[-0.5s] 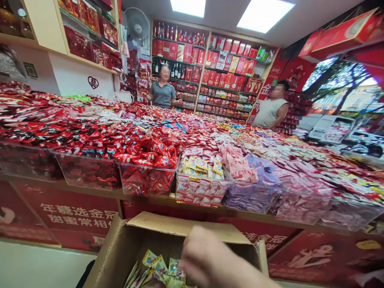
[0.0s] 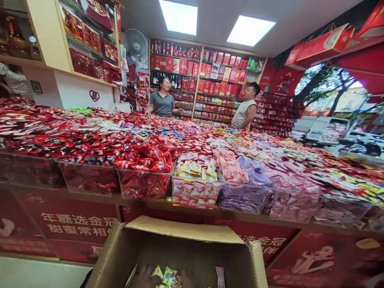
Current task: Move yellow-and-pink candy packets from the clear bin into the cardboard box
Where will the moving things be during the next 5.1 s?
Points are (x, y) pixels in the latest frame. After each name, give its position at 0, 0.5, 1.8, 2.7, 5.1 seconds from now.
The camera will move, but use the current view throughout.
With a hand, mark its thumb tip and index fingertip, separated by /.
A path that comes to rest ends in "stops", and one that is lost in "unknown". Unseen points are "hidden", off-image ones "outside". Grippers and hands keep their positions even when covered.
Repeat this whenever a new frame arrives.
yellow-and-pink candy packet: hidden hidden (172, 272) (176, 281) (189, 170)
right hand: outside/(172, 283) outside/(172, 286) (183, 279)/(183, 270) (182, 280)/(185, 274) (194, 172)/(191, 171)

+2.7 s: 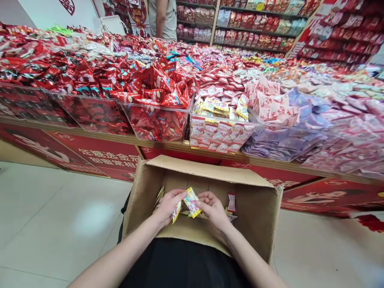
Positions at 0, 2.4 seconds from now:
yellow-and-pink candy packet: (192, 202) (209, 103)
right hand: (197, 202)/(199, 198) (216, 105)/(211, 105)

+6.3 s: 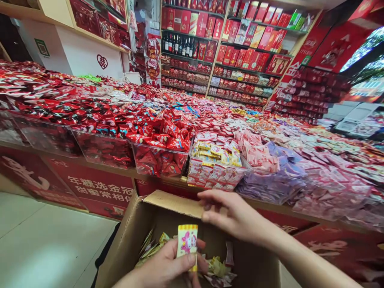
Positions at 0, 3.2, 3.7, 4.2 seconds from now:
yellow-and-pink candy packet: (187, 244) (208, 151) (207, 151) (206, 155)
right hand: (205, 216)/(198, 201) (208, 164)/(201, 137) (207, 159)/(200, 142) (207, 161)/(207, 163)

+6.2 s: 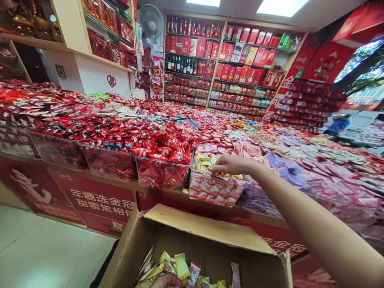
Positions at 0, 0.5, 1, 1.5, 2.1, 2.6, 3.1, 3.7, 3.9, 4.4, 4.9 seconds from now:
yellow-and-pink candy packet: (209, 166) (209, 168) (208, 169) (218, 165) (222, 170) (220, 171) stops
right hand: (208, 172)/(216, 178) (209, 176)/(215, 181) (207, 176)/(211, 178) (221, 174)/(217, 163) (233, 181)/(227, 179) (230, 182)/(222, 181) (229, 181)/(224, 180) (230, 182)/(222, 179) (231, 183)/(222, 181) (232, 183)/(223, 183) (229, 182)/(220, 180)

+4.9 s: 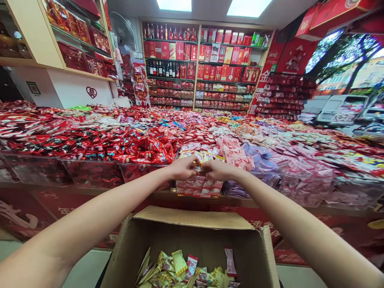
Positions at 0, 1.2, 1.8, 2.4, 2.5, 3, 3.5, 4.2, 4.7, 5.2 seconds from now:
left hand: (194, 173)/(200, 167) (193, 174)/(201, 166) (192, 173)/(200, 166) (193, 174)/(202, 163) (192, 188)/(203, 181) (177, 286)/(188, 264) (169, 269)/(176, 263) stops
right hand: (209, 176)/(202, 176) (206, 177)/(202, 175) (204, 176)/(199, 172) (229, 176)/(226, 173) (228, 194)/(224, 191) (201, 277)/(194, 262) (203, 283)/(194, 264) (204, 277)/(197, 276) stops

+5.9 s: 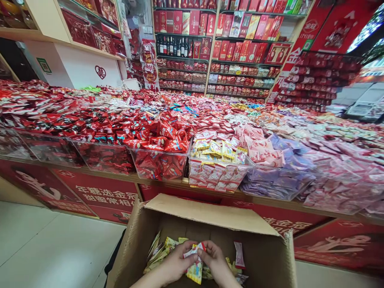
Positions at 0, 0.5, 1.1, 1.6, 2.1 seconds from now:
yellow candy packet: (195, 271) (184, 278) (189, 269) (184, 276) (181, 271)
left hand: (199, 256)/(200, 246) (196, 262)/(194, 247) (196, 255)/(199, 248) (196, 259)/(199, 257) (192, 250)/(195, 253)
right hand: (197, 248)/(198, 249) (197, 255)/(198, 259) (205, 248)/(205, 252) (200, 254)/(200, 256) (245, 181)/(237, 178)

